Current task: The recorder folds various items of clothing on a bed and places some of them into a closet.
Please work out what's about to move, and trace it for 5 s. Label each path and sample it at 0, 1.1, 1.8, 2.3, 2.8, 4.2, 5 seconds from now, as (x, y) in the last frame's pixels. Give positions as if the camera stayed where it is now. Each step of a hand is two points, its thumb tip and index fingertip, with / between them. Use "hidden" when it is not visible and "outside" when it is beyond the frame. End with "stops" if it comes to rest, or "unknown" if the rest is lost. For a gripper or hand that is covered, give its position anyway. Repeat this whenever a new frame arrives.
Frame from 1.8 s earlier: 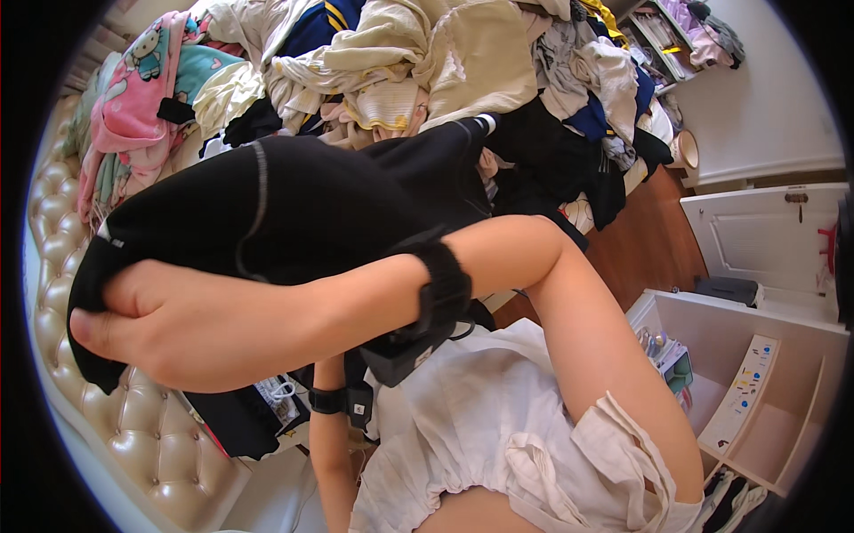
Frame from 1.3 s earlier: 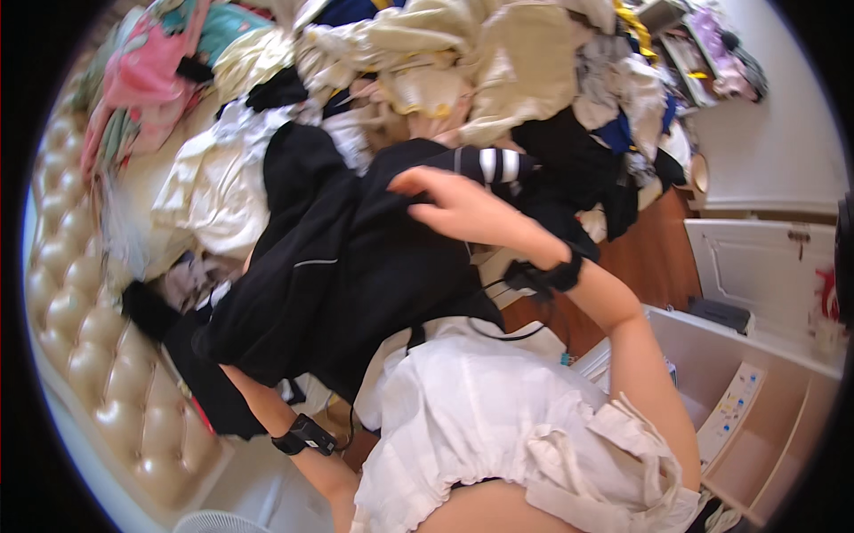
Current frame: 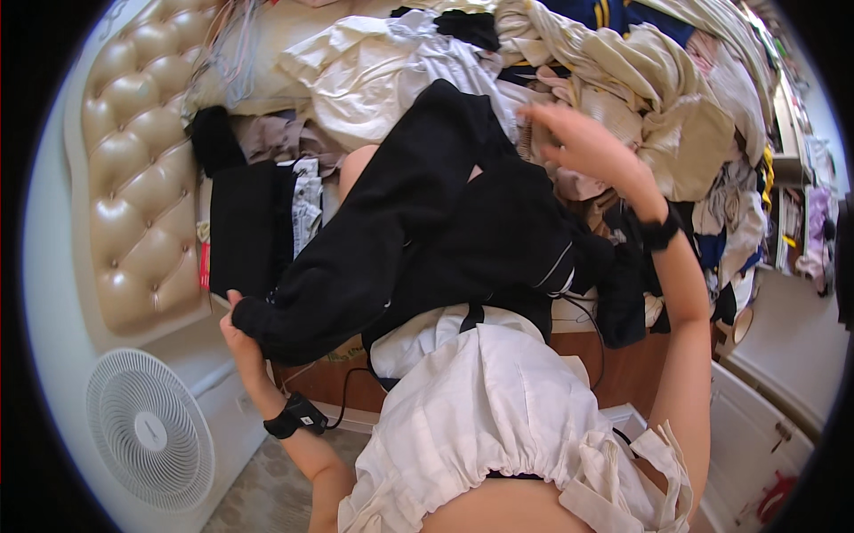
black track pants with white stripes: (427, 227) (429, 168) (473, 169) (506, 179) (515, 185) (536, 190) (527, 194)
left hand: (233, 299)/(252, 300) (249, 197)/(244, 190) (311, 112)/(297, 114) (314, 235)/(308, 233) (316, 236)/(318, 236) (307, 246)/(289, 237) (325, 200)/(312, 203)
right hand: (548, 145)/(525, 113) (808, 166)/(808, 146) (747, 91)/(746, 83) (635, 255)/(625, 239) (696, 239)/(689, 236) (731, 254)/(729, 258) (695, 332)/(693, 324)

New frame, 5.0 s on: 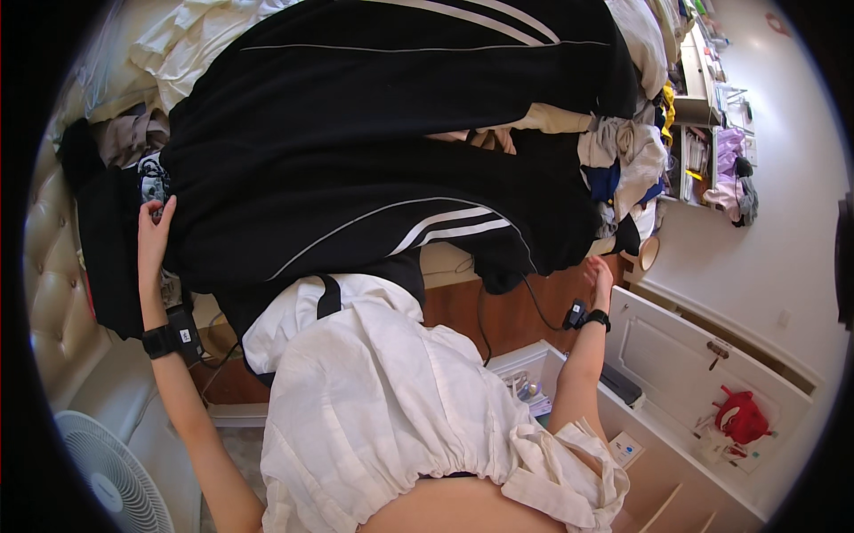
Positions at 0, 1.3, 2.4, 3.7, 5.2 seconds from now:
black track pants with white stripes: (380, 147) (382, 125) (383, 136) (350, 92) (408, 56)
left hand: (172, 200)/(163, 205) (170, 170)/(160, 168) (172, 278)/(170, 273) (89, 199)/(105, 174) (177, 124)/(183, 127)
right hand: (595, 264)/(592, 257) (596, 102)/(597, 119) (609, 220)/(606, 228) (705, 154)/(699, 145) (643, 94)/(636, 110)

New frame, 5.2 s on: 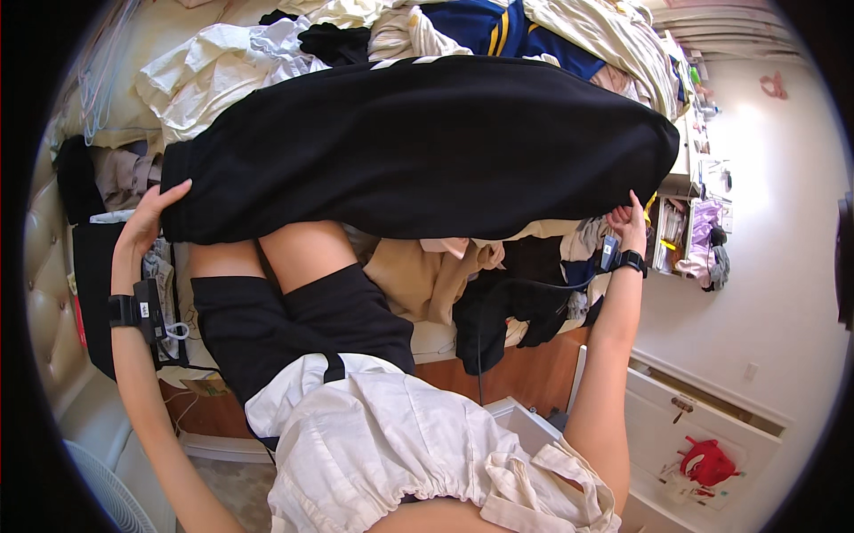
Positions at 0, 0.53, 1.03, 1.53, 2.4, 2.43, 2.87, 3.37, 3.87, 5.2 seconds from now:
black track pants with white stripes: (420, 153) (405, 163) (394, 165) (381, 168) (300, 220) (297, 228) (269, 268) (253, 294) (331, 271) (415, 220)
left hand: (185, 185)/(189, 183) (132, 188)/(148, 181) (182, 200)/(181, 202) (167, 199)/(180, 201) (59, 279)/(68, 262) (53, 294)/(59, 275) unknown
right hand: (631, 190)/(622, 202) (652, 216)/(648, 209) (625, 202)/(612, 205) (623, 220)/(639, 203) (668, 209)/(659, 194) (659, 208)/(651, 192) (561, 248)/(552, 242) (490, 255)/(480, 202) (451, 287)/(433, 249) (549, 209)/(553, 192)

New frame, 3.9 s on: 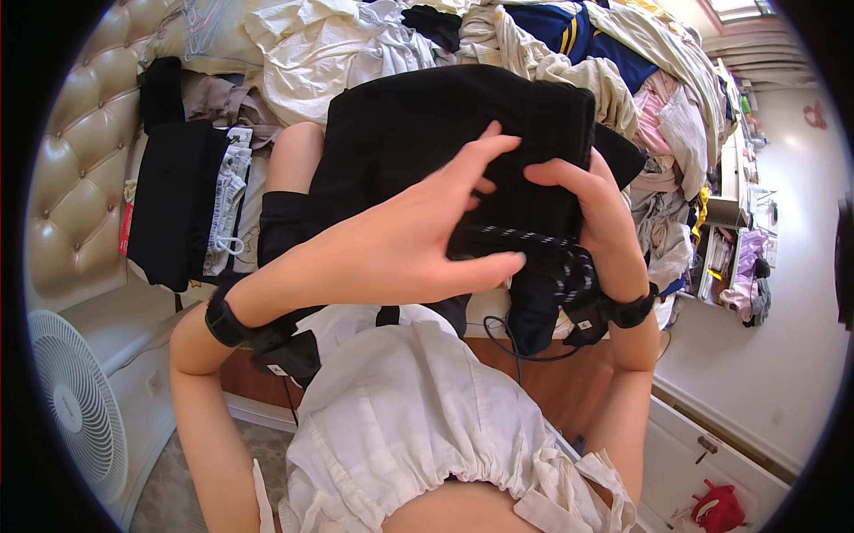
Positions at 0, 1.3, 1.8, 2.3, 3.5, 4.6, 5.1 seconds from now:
black track pants with white stripes: (440, 140) (494, 172) (489, 175) (486, 172) (340, 196) (359, 174) (375, 177)
left hand: (501, 265)/(504, 135) (393, 188)/(378, 159) (407, 177)/(395, 184) (393, 168)/(397, 151) (276, 283)/(263, 271) (352, 245)/(411, 214) (434, 262)/(467, 211)
right hand: (541, 161)/(526, 138) (611, 189)/(614, 176) (606, 179)/(621, 171) (605, 179)/(618, 176) (476, 153)/(495, 143) (505, 184)/(493, 193) (546, 183)/(541, 178)

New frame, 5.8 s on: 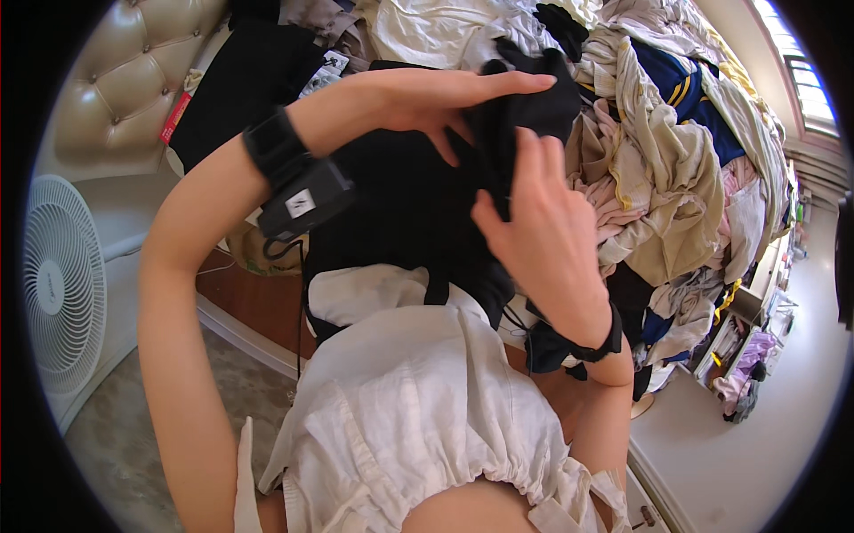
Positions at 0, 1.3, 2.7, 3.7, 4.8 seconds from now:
black track pants with white stripes: (434, 180) (407, 154) (384, 152) (464, 146) (452, 147)
left hand: (542, 88)/(514, 97) (379, 186)/(343, 125) (420, 117)/(405, 58) (383, 126)/(361, 115) (450, 85)/(441, 87)
right hand: (499, 195)/(530, 141) (480, 76)/(491, 73) (470, 109)/(498, 87) (550, 140)/(531, 138) (545, 151)/(523, 153)

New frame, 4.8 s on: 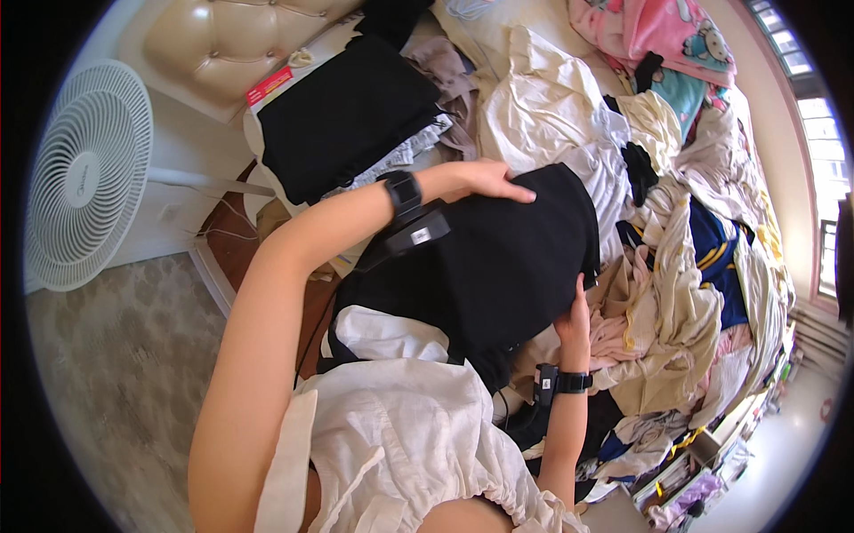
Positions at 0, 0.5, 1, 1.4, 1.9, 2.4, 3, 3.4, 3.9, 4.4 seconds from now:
black track pants with white stripes: (514, 253) (519, 252) (333, 95) (323, 109) (325, 106) (356, 104) (361, 118) (368, 121) stops
left hand: (533, 199)/(522, 191) (454, 211)/(464, 212) (218, 67)/(237, 56) (252, 101)/(259, 103) (279, 146)/(267, 108) (338, 159)/(306, 90) (328, 170)/(356, 114) (389, 152)/(406, 100) (546, 202)/(578, 174) (535, 217)/(554, 199)
right hand: (581, 275)/(562, 269) (598, 274)/(598, 262) (504, 88)/(509, 71) (408, 94)/(422, 88) (420, 98)/(445, 99) (436, 92)/(437, 108) (437, 105)/(453, 114) (660, 319)/(666, 299) outside (593, 399)/(585, 418)

